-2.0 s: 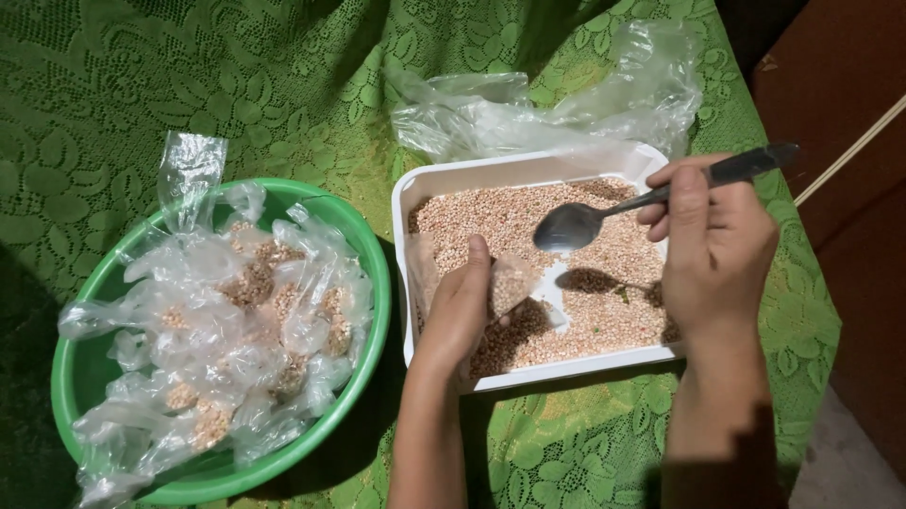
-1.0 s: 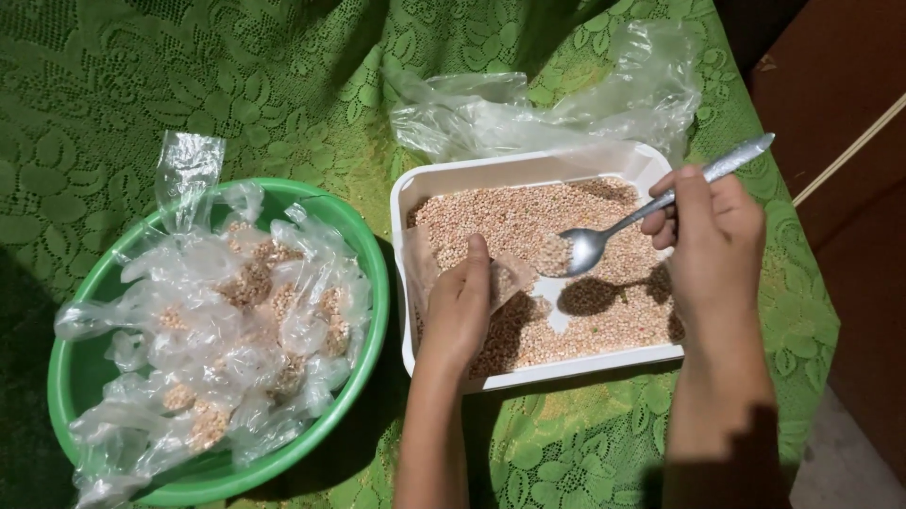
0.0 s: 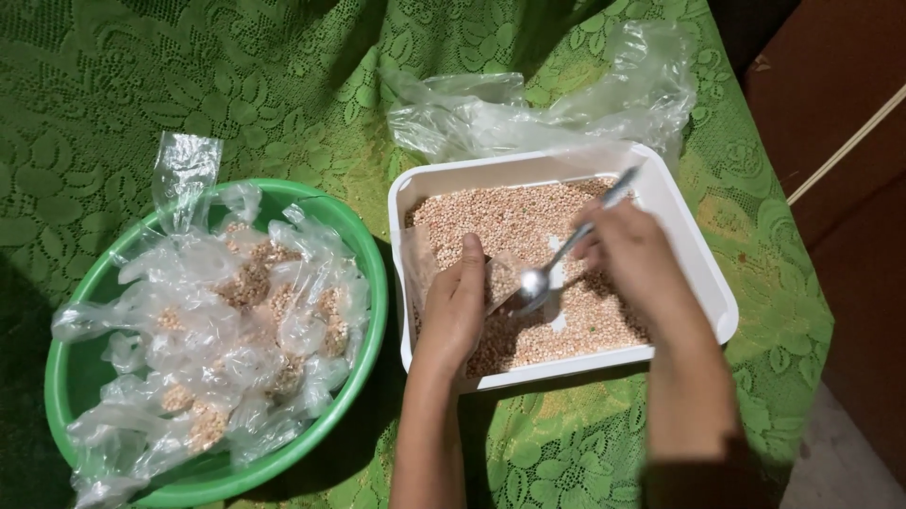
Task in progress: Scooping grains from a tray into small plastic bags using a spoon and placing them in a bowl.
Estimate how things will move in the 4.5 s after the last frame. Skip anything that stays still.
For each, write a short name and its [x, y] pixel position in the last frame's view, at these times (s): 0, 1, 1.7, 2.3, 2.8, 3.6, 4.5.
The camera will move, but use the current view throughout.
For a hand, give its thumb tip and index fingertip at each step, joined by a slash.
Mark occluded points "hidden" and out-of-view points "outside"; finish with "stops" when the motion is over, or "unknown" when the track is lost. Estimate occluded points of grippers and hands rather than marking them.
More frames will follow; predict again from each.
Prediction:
metal spoon: [571, 243] [557, 231] [623, 205] [636, 188] [590, 202] [631, 196] [623, 199]
left hand: [470, 242]/[500, 300] [472, 233]/[492, 268] [476, 236]/[499, 282] [474, 229]/[494, 269] [470, 234]/[481, 256] [470, 230]/[483, 255] [464, 224]/[484, 257]
right hand: [596, 213]/[573, 231] [575, 213]/[567, 225] [660, 175]/[636, 189] [675, 165]/[643, 175] [608, 192]/[589, 195] [671, 173]/[649, 180] [663, 174]/[639, 186]

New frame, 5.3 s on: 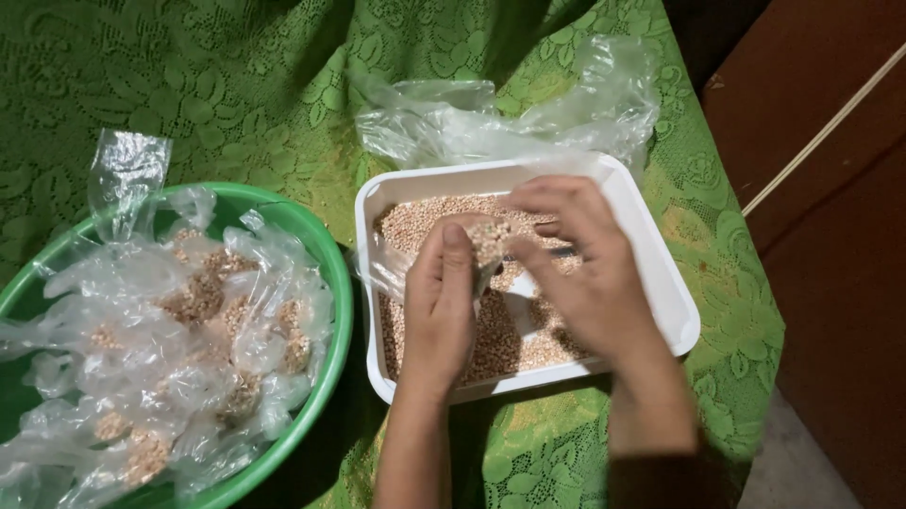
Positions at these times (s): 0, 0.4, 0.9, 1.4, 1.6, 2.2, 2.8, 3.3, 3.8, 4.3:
small clear plastic bag: [486, 243] [540, 266] [574, 270] [596, 255] [584, 257] [529, 275] [520, 251] [513, 277] [518, 283] [538, 190]
left hand: [455, 231]/[496, 232] [532, 283]/[531, 254] [543, 321]/[549, 283] [530, 311]/[513, 304] [519, 323]/[498, 293] [530, 223]/[499, 152] [545, 115]/[534, 107] [573, 122]/[552, 126] [580, 156]/[562, 157] [472, 194]/[427, 194]
right hand: [520, 235]/[510, 202] [578, 200]/[573, 199] [696, 180]/[704, 178] [778, 142]/[796, 153] [752, 160]/[765, 157] [563, 197]/[525, 189] [480, 294]/[493, 241] [496, 308]/[505, 301] [490, 264]/[509, 267] [686, 169]/[659, 166]

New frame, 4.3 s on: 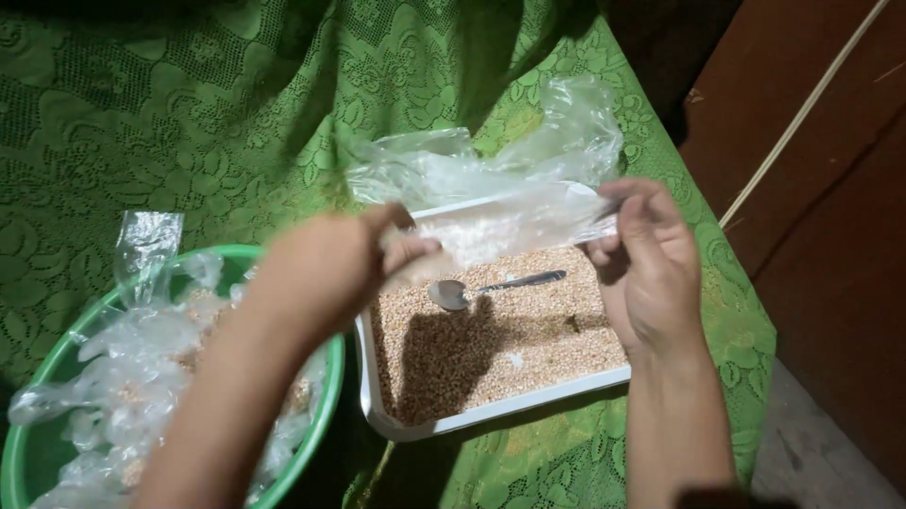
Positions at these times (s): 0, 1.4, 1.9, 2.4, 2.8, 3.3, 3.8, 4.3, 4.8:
small clear plastic bag: [495, 233] [549, 296] [526, 270] [463, 268] [455, 258] [477, 259] [327, 336] [152, 426] [152, 426]
left hand: [434, 243]/[400, 244] [496, 316]/[496, 321] [482, 317]/[476, 320] [442, 247]/[448, 245] [447, 243]/[433, 228] [499, 282]/[497, 285] [185, 319]/[135, 297] [451, 316]/[431, 294] [491, 338]/[476, 336]
right hand: [626, 202]/[602, 202] [648, 254]/[627, 257] [601, 222]/[581, 199] [500, 314]/[486, 311] [473, 279]/[489, 221] [499, 259]/[491, 252] [531, 245]/[522, 238] [494, 304]/[490, 282] [527, 239]/[539, 207]

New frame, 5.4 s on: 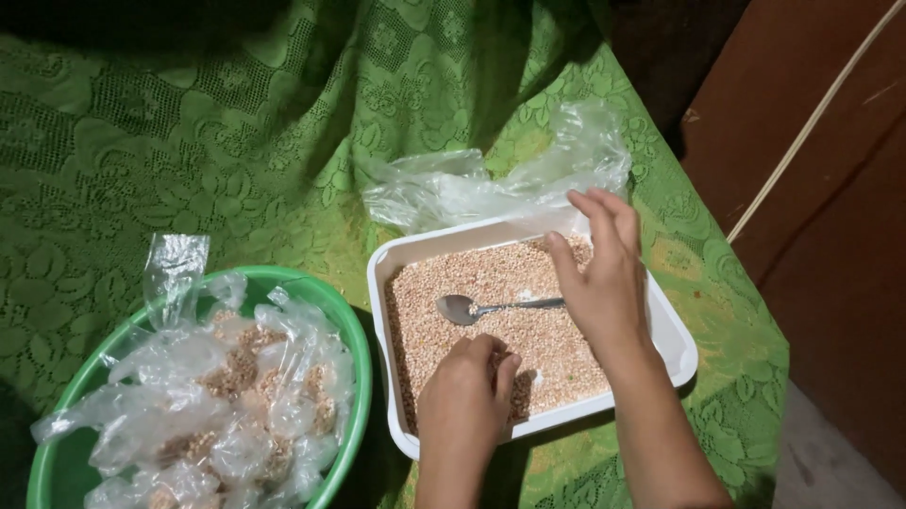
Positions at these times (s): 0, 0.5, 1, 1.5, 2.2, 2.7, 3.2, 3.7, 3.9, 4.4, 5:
small clear plastic bag: hidden hidden [375, 312] [463, 302] [468, 302] [455, 305] [457, 301] [438, 320] [404, 352] [484, 326] [503, 309]
left hand: [515, 358]/[501, 362] [518, 352]/[506, 352] [437, 324]/[430, 273] [381, 310]/[392, 306] [357, 324]/[346, 310] [341, 332]/[327, 320] [329, 328]/[333, 336] [434, 322]/[414, 303] [530, 335]/[510, 301] [511, 342]/[502, 346] [429, 354]/[420, 344]
right hand: [548, 232]/[567, 190] [468, 191]/[473, 175] [507, 295]/[501, 280] [578, 252]/[575, 291] [572, 282]/[569, 256] [572, 274]/[570, 255] [579, 266]/[577, 251] [544, 297]/[538, 282] [528, 321]/[518, 311] [574, 279]/[536, 268] [605, 258]/[605, 249]

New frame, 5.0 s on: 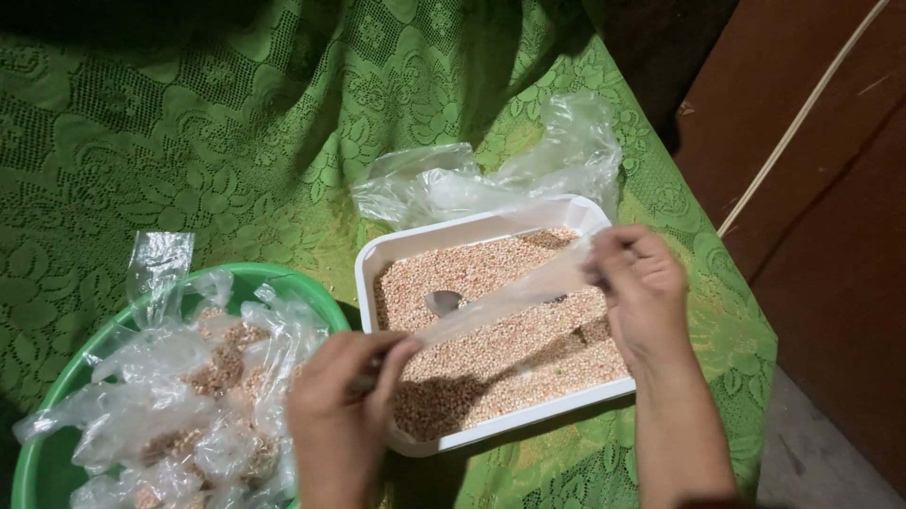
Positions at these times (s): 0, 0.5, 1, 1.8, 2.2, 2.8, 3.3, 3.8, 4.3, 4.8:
metal spoon: [488, 301] [488, 301] [494, 301] [539, 269] [538, 293] [575, 277] [580, 292] [559, 294] [592, 278] [563, 296]
small clear plastic bag: [488, 307] [486, 328] [413, 369] [446, 322] [453, 327] [462, 330] [470, 343] [479, 342] [468, 335] [469, 330]
left hand: [413, 352]/[404, 343] [493, 335]/[464, 295] [428, 388]/[422, 389] [441, 325]/[450, 339] [445, 324]/[446, 330] [450, 322]/[457, 339] [443, 310]/[454, 368] [453, 311]/[463, 370] [435, 310]/[444, 364] [435, 311]/[446, 362]
right hand: [592, 254]/[592, 246] [516, 304]/[510, 299] [541, 316]/[545, 316] [586, 252]/[565, 250] [582, 257]/[562, 272] [636, 238]/[613, 250] [640, 243]/[616, 261] [626, 236]/[603, 263] [666, 236]/[640, 249] [608, 246]/[590, 267]

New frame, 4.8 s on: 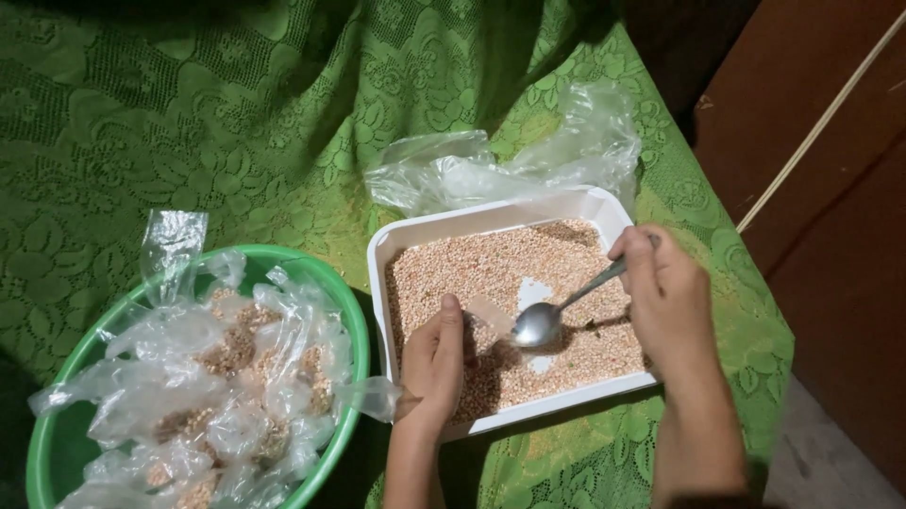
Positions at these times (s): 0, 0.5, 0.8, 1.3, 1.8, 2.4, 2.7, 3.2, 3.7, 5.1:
metal spoon: [583, 290] [556, 297] [553, 309] [565, 302] [619, 279] [587, 282] [573, 302] [539, 293] [528, 309] [584, 278]
small clear plastic bag: [481, 322] [478, 323] [482, 326] [486, 328] [490, 341] [486, 343] [477, 333] [442, 339] [434, 338] [485, 343]
left hand: [447, 303]/[457, 354] [453, 303]/[458, 355] [451, 303]/[453, 354] [454, 304]/[460, 355] [457, 302]/[454, 361] [450, 303]/[454, 358] [430, 298]/[472, 341] [406, 292]/[449, 309] [399, 291]/[441, 310] [456, 301]/[476, 360]
right hand: [628, 241]/[607, 262] [614, 251]/[592, 259] [603, 257]/[581, 270] [610, 257]/[590, 274] [691, 226]/[664, 248] [653, 249]/[627, 263] [629, 258]/[608, 265] [593, 257]/[575, 263] [569, 265]/[554, 278] [657, 242]/[632, 255]

